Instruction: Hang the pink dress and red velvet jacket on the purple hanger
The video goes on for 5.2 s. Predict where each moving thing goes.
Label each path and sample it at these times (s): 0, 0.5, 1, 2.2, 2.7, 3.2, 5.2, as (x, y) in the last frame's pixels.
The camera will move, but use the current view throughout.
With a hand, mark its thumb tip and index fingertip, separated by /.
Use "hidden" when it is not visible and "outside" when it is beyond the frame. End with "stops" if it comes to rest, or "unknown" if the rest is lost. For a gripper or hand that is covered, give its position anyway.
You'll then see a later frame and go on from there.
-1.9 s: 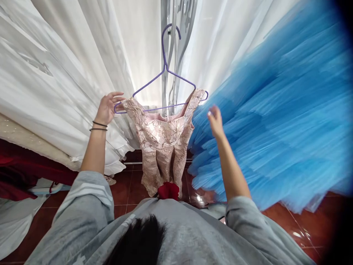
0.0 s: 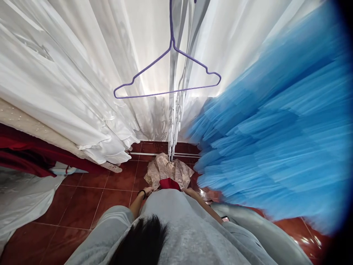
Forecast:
red velvet jacket: (169, 184) (169, 184) (169, 184) (169, 184) (169, 184) (169, 184) (172, 165)
pink brocade dress: hidden hidden (164, 155) (175, 138) (180, 130) (171, 137) (172, 134)
purple hanger: (172, 55) (172, 55) (172, 55) (180, 59) (173, 59) stops

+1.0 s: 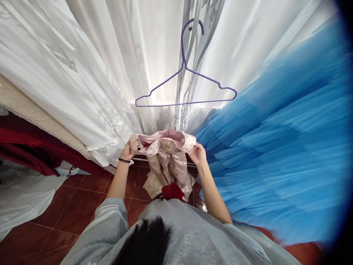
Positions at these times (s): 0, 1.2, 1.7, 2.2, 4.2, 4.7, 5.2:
red velvet jacket: (173, 192) (173, 192) (173, 192) (173, 192) (174, 173) (168, 167) (158, 159)
pink brocade dress: (167, 160) (179, 145) (185, 138) (176, 144) (177, 141) stops
left hand: (135, 138)/(135, 137) (145, 104)/(145, 104) (137, 101)/(137, 99) (138, 99)/(138, 99) (177, 182)/(175, 165) unknown
right hand: (192, 142)/(190, 142) (231, 133)/(230, 132) (220, 91)/(223, 96) (219, 97)/(217, 100) (174, 169)/(175, 167) (170, 165)/(171, 156) (179, 161)/(171, 158)

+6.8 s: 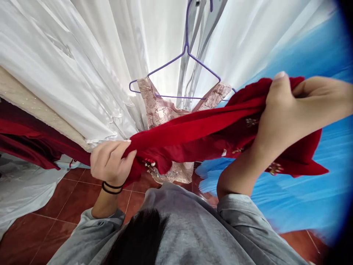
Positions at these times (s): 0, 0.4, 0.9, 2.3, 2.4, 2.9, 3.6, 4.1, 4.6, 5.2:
red velvet jacket: (212, 134) (167, 164) (162, 139) (120, 98) (122, 97) (149, 111) (148, 114) (146, 108) (147, 106) (195, 93)
purple hanger: (186, 59) (186, 59) (186, 59) (186, 59) (186, 59) (186, 59) (184, 67) (182, 65) (181, 64) (186, 63)
left hand: (134, 145)/(132, 139) (165, 134)/(165, 133) (139, 134)/(141, 136) (110, 68)/(108, 71) (111, 67)/(110, 70) (160, 84)/(153, 96) (148, 79)/(139, 89) (144, 75)/(136, 84) (141, 74)/(132, 83) (150, 83)/(143, 93)
right hand: (274, 80)/(286, 110) (162, 138)/(158, 134) (162, 110)/(163, 111) (118, 60)/(121, 56) (123, 60)/(125, 56) (154, 73)/(159, 70) (219, 48)/(213, 51) unknown

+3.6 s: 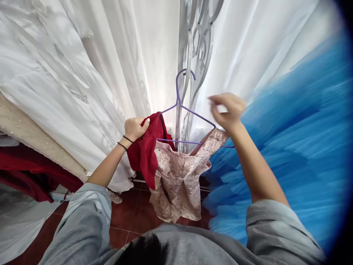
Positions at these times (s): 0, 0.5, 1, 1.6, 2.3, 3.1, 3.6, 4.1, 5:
red velvet jacket: (147, 149) (145, 144) (147, 141) (190, 132) (181, 136) (183, 144) (183, 141) (183, 143) (179, 146)
left hand: (148, 119)/(140, 127) (145, 116)/(138, 123) (142, 116)/(134, 123) (149, 123)/(143, 131) (166, 143)/(159, 136) (189, 130)/(181, 135) (172, 143)/(168, 145) (168, 133)/(165, 132) (134, 131)/(136, 134)

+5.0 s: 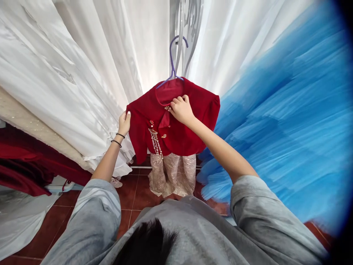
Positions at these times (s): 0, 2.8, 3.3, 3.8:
red velvet jacket: (174, 124) hidden (173, 199) (173, 199)
pink brocade dress: (172, 174) (171, 148) stops
left hand: (130, 110)/(132, 114) (150, 149)/(151, 146) (134, 100)/(134, 96) (130, 107)/(130, 109)

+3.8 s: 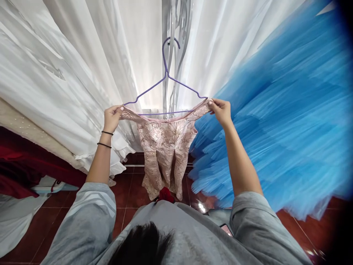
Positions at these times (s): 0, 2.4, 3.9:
pink brocade dress: (165, 147) (163, 173) (164, 147)
left hand: (124, 106)/(124, 107) (141, 158)/(141, 157) (133, 106)/(131, 109)
right hand: (208, 101)/(206, 103) (189, 155)/(188, 157) (206, 124)/(208, 120)

